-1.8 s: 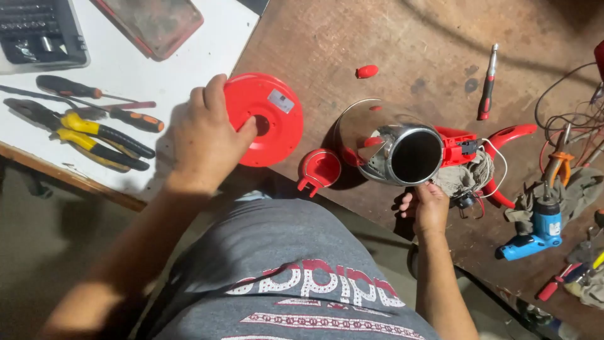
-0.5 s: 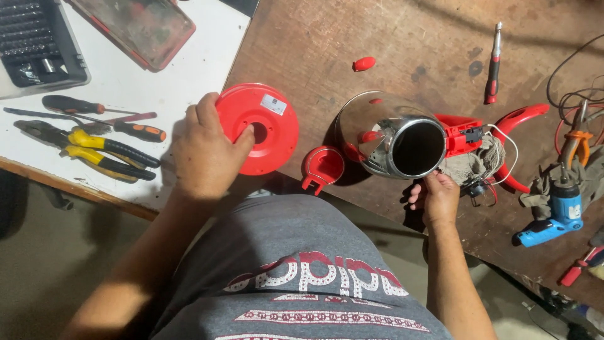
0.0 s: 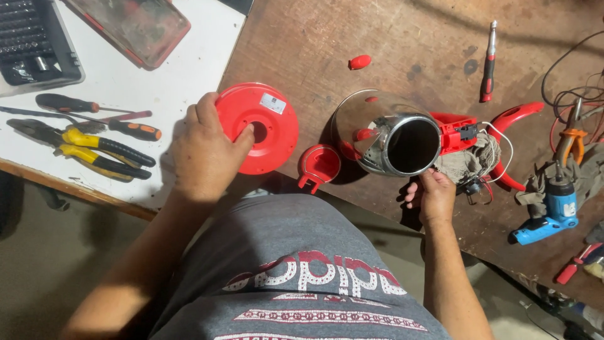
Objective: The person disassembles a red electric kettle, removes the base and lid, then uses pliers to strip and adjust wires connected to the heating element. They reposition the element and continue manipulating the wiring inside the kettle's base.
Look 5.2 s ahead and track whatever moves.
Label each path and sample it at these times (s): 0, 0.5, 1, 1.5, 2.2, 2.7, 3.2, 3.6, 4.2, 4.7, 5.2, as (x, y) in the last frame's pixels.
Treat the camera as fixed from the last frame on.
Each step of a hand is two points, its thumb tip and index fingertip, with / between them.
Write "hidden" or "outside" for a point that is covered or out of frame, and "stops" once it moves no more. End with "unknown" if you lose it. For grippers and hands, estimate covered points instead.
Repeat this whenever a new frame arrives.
red round kettle base cover: (255, 129) (259, 129) (262, 129) (262, 128) (264, 126) (266, 121) (272, 111) stops
red hinged kettle lid: (320, 164) (320, 164) (320, 164) (320, 164) (320, 164) (320, 164) (320, 164) (320, 164) (324, 170) (333, 192) (415, 154)
left hand: (246, 129)/(212, 95) (251, 130)/(216, 98) (254, 128)/(221, 98) (253, 127)/(221, 96) (256, 124)/(222, 93) (259, 119)/(229, 93) (245, 96)/(237, 81) (286, 135)/(281, 112) (320, 190)/(313, 157) (348, 194)/(317, 169) (431, 155)/(398, 137)
right hand: (421, 167)/(418, 174) (420, 167)/(417, 173) (421, 168)/(417, 173) (421, 167)/(418, 174) (421, 167)/(418, 175) (421, 167)/(417, 174) (422, 168)/(418, 175) (423, 166)/(418, 172) (415, 169)/(409, 172) (422, 192)/(416, 192) (513, 149)/(516, 125)

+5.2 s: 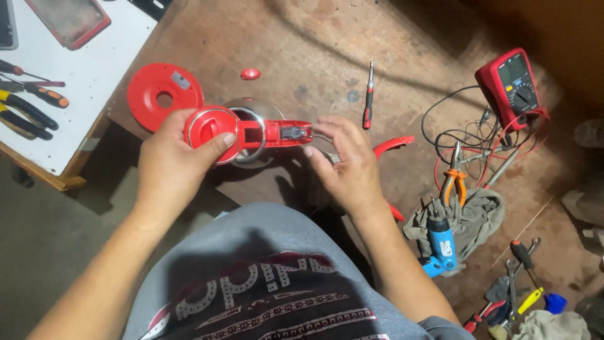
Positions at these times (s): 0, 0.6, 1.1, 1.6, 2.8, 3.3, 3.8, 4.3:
red hinged kettle lid: (214, 134) (234, 135) (239, 136) (249, 136) (236, 135) (241, 139) (238, 136) (243, 138)
left hand: (229, 137)/(211, 120) (248, 141)/(223, 119) (255, 144)/(219, 115) (268, 148)/(227, 116) (241, 141)/(216, 110) (256, 171)/(247, 112) (246, 171)/(234, 108) (243, 180)/(239, 107)
right hand: (308, 147)/(314, 128) (291, 151)/(292, 125) (290, 152)/(292, 127) (290, 154)/(292, 130) (291, 155)/(293, 129) (291, 152)/(296, 126) (288, 154)/(298, 120) (268, 154)/(276, 123)

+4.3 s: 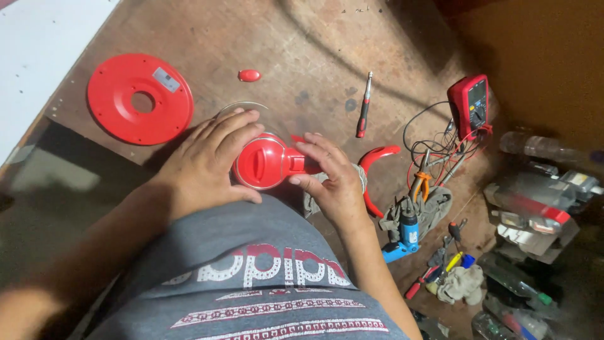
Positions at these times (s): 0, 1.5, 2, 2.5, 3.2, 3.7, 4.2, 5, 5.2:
red hinged kettle lid: (262, 161) (257, 169) (249, 165) (250, 162) (197, 97) (199, 76) (207, 85) stops
steel kettle body with red trim: (251, 140) (243, 140) (249, 140) (250, 145) (231, 140) (231, 140) (231, 140) (258, 177) (247, 175)
red curved handle cover: (365, 162) (365, 162) (365, 162) (376, 153) (423, 232) (417, 190) (375, 176) (376, 187) (376, 187)
black thermostat connector with wires: hidden hidden (343, 215) (343, 215) (343, 215) (343, 215) (343, 215) (330, 209) (338, 212)
left hand: (257, 201)/(260, 128) (246, 201)/(263, 134) (247, 202)/(253, 129) (248, 201)/(256, 129) (223, 121)/(194, 84) (208, 105)/(187, 42) (274, 187)/(271, 131) (251, 212)/(267, 185) (236, 216)/(241, 185)
right hand: (290, 178)/(298, 146) (279, 195)/(296, 161) (283, 190)/(306, 153) (370, 152)/(369, 161) (448, 233)/(418, 198) (420, 190)/(426, 176) (379, 181)/(387, 164) (351, 219)/(351, 211) (335, 219)/(343, 200)

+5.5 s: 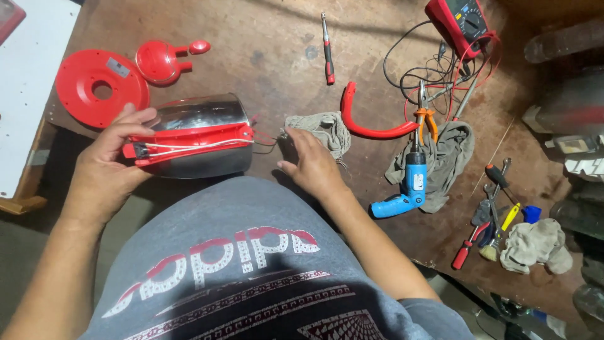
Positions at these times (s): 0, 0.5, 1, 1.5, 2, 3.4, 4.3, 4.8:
steel kettle body with red trim: (196, 138) (169, 141) (241, 110) (256, 98) (258, 102) (259, 111) stops
black thermostat connector with wires: (284, 144) (233, 154) (281, 118) (268, 99) (270, 103) (260, 99) (253, 98) (249, 96)
left hand: (168, 166)/(155, 136) (123, 167)/(121, 146) (180, 140)/(159, 127) (215, 138)/(199, 96) (191, 142)/(193, 100) (195, 144)/(210, 112) stops
right hand: (280, 166)/(288, 128) (252, 152)/(251, 121) (289, 131)/(298, 96) (277, 112)/(299, 69) (264, 133)/(284, 81) (242, 120)/(273, 82) (254, 121)/(256, 74) (248, 119)/(251, 71)

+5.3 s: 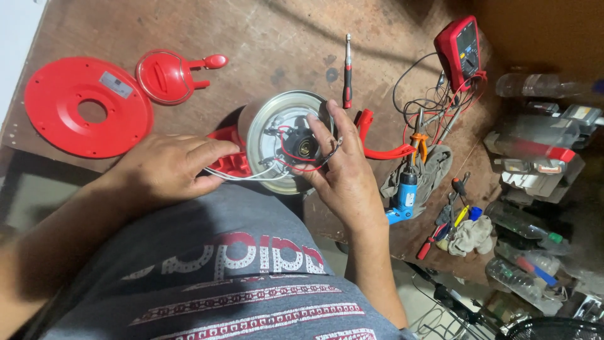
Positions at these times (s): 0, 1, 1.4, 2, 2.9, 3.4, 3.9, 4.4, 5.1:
left hand: (222, 175)/(237, 147) (218, 174)/(235, 147) (219, 176)/(236, 147) (217, 175)/(234, 145) (214, 180)/(233, 147) (220, 179)/(239, 145) (223, 178)/(241, 143) (224, 179)/(241, 145) (230, 177)/(258, 131)
right hand: (294, 169)/(307, 117) (293, 171)/(307, 124) (295, 168)/(309, 125) (293, 168)/(306, 125) (310, 177)/(328, 123) (287, 146)/(291, 137) (292, 140)/(298, 137) (295, 144)/(298, 138) (289, 136)/(289, 134)

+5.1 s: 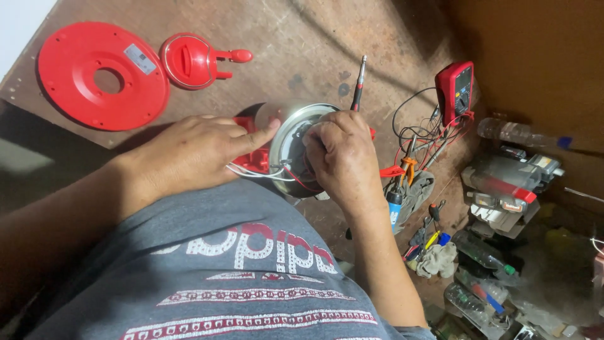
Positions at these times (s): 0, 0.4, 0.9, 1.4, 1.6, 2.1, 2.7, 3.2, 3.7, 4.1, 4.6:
black thermostat connector with wires: (314, 153) (311, 152) hidden hidden hidden hidden (324, 159) (322, 158) (322, 159) (321, 164) (322, 166)
left hand: (242, 170)/(279, 130) (241, 171)/(279, 129) (239, 170)/(280, 129) (242, 171)/(280, 133) (242, 171)/(280, 133) (244, 167)/(281, 133) (245, 156)/(253, 138) (234, 140)/(246, 138) (257, 144)/(261, 134) (257, 152)/(259, 141) (251, 150)/(254, 139)
right hand: (309, 139)/(309, 137) (288, 175)/(289, 162) (297, 162)/(298, 157) (312, 173)/(312, 170) (309, 169)/(312, 171) (306, 166)/(314, 167) (330, 174)/(341, 147) (340, 180)/(338, 153) (330, 186)/(336, 156) (329, 188)/(335, 158) (339, 184)/(344, 154)

